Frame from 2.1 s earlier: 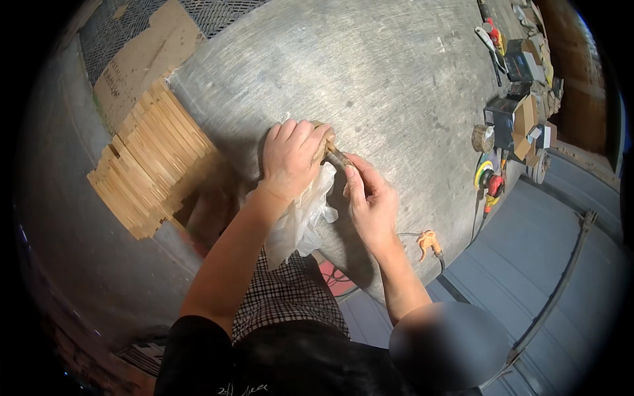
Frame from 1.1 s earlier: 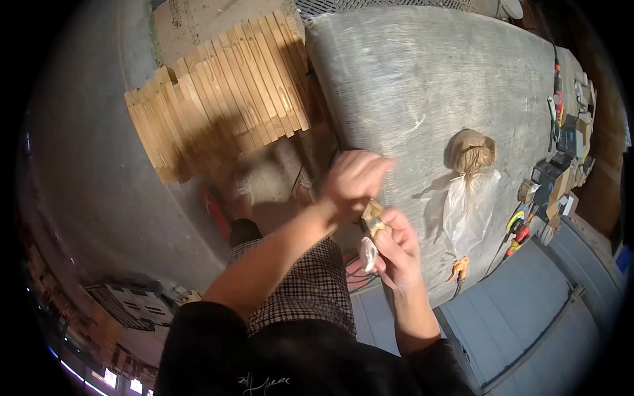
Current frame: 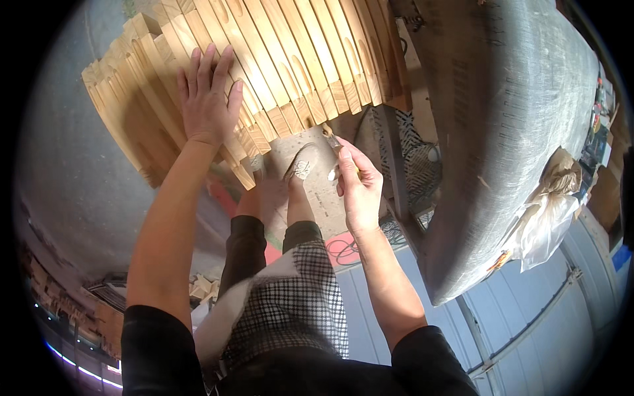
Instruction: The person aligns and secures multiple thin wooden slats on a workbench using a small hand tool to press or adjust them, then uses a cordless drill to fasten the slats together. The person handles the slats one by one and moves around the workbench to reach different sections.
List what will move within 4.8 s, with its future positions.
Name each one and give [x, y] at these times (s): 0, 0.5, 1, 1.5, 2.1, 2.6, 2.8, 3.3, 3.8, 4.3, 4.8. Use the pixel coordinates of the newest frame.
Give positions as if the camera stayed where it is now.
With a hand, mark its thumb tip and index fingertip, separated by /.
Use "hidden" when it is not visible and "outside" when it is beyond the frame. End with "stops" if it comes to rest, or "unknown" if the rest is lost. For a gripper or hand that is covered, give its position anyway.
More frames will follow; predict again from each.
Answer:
small yellow-handled putty knife: [340, 151] [329, 108] [323, 103] [330, 97] [339, 87] [335, 96] [344, 103] [361, 124] [354, 112] [338, 91] [345, 103]
right hand: [341, 151]/[334, 142] [327, 114]/[334, 98] [317, 125]/[326, 100] [328, 115]/[331, 97] [332, 109]/[341, 88] [332, 124]/[335, 98] [343, 125]/[347, 100] [358, 141]/[362, 122] [351, 125]/[356, 106] [337, 111]/[341, 92] [345, 116]/[349, 99]

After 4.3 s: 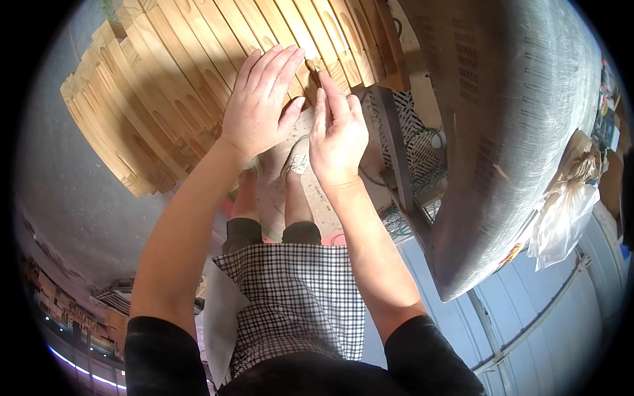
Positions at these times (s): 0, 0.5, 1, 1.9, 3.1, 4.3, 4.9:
small yellow-handled putty knife: [319, 74] [329, 87] [321, 73] [316, 79] [342, 67] [378, 94] [379, 107]
left hand: [299, 98]/[305, 54] [301, 103]/[306, 55] [302, 106]/[310, 59] [303, 106]/[303, 54] [325, 87]/[338, 40] [341, 94]/[346, 43] [346, 95]/[346, 48]
right hand: [320, 97]/[323, 75] [329, 103]/[333, 83] [318, 99]/[325, 78] [328, 95]/[325, 80] [345, 82]/[346, 67] [386, 96]/[376, 82] [388, 113]/[378, 98]

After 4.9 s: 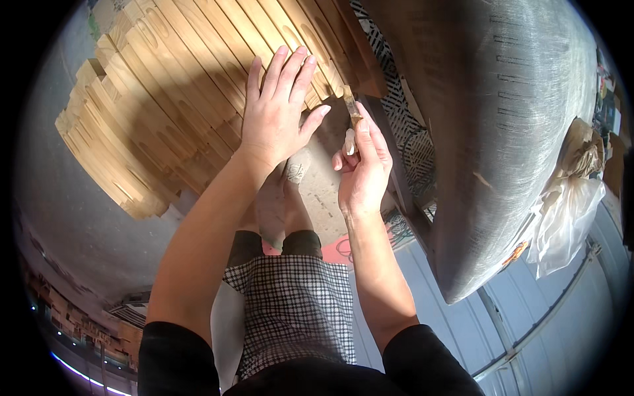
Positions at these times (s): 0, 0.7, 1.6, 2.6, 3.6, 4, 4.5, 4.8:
small yellow-handled putty knife: [355, 116] [354, 129] [371, 159] [371, 165] [327, 190] [332, 191] [329, 193] [328, 196]
left hand: [322, 106]/[314, 59] [316, 104]/[316, 61] [353, 115]/[367, 72] [365, 105]/[365, 71] [256, 154]/[222, 114] [250, 164]/[221, 123] [246, 162]/[227, 121] [250, 160]/[226, 120]
right hand: [363, 122]/[355, 106] [365, 133]/[355, 116] [370, 161]/[369, 144] [371, 171]/[368, 156] [324, 199]/[321, 185] [328, 201]/[326, 187] [325, 203]/[323, 188] [324, 204]/[322, 190]

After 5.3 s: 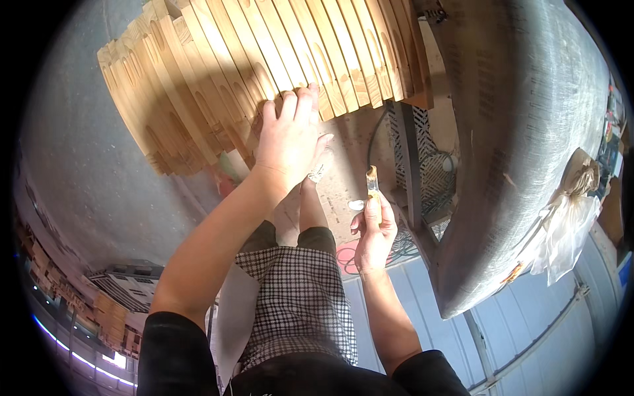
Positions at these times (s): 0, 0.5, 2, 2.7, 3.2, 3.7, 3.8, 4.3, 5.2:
small yellow-handled putty knife: [373, 192] [375, 193] [381, 189] [346, 106] [359, 129] [380, 117] [381, 102] [369, 88] [390, 97]
left hand: [322, 135]/[313, 87] [313, 132]/[316, 93] [316, 113]/[320, 83] [299, 107]/[320, 62] [315, 117]/[324, 78] [323, 115]/[342, 86] [327, 109]/[344, 73] [337, 111]/[359, 62] [343, 114]/[374, 66]
right hand: [371, 200]/[368, 188] [374, 203]/[370, 191] [380, 197]/[376, 186] [348, 113]/[348, 100] [360, 132]/[358, 123] [377, 122]/[376, 110] [380, 112]/[381, 101] [363, 110]/[372, 91] [390, 114]/[393, 98]

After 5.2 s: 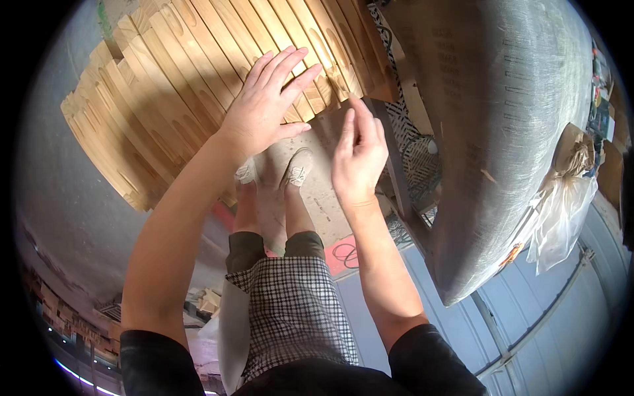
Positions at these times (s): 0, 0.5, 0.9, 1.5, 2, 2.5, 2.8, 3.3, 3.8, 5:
small yellow-handled putty knife: [348, 96] [356, 88] [361, 127] [316, 236] [279, 219] [254, 153] [252, 147] [254, 152] [245, 154] [233, 130]
left hand: [302, 121]/[324, 66] [303, 136]/[328, 88] [309, 137]/[327, 90] [228, 238]/[224, 237] [216, 242]/[214, 233] [194, 143]/[192, 107] [199, 137]/[197, 100] unknown
right hand: [350, 115]/[351, 96] [354, 104]/[358, 88] [361, 143]/[359, 128] [320, 240]/[314, 236] [282, 233]/[285, 216] [250, 172]/[260, 149] [243, 169]/[257, 146] [247, 180]/[256, 155] [246, 173]/[251, 148] [231, 149]/[242, 132]

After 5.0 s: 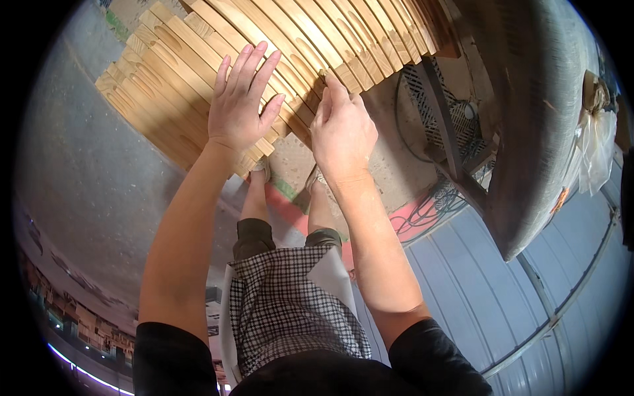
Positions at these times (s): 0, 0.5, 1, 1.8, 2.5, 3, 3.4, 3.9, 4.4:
small yellow-handled putty knife: [325, 78] [360, 111] [377, 134] [386, 144] [385, 149] [384, 151] [375, 157] [370, 159] [377, 160]
left hand: [281, 93]/[278, 52] [310, 97]/[312, 57] [319, 95]/[317, 64] [325, 97]/[328, 62] [327, 108]/[323, 69] [325, 111]/[323, 75] [307, 137]/[302, 97] [325, 136]/[313, 90] [303, 118]/[301, 94]
right hand: [326, 96]/[333, 82] [364, 119]/[359, 110] [380, 143]/[374, 133] [390, 154]/[384, 143] [389, 159]/[384, 147] [388, 161]/[383, 148] [379, 170]/[374, 157] [374, 171]/[370, 157] [380, 172]/[375, 159]

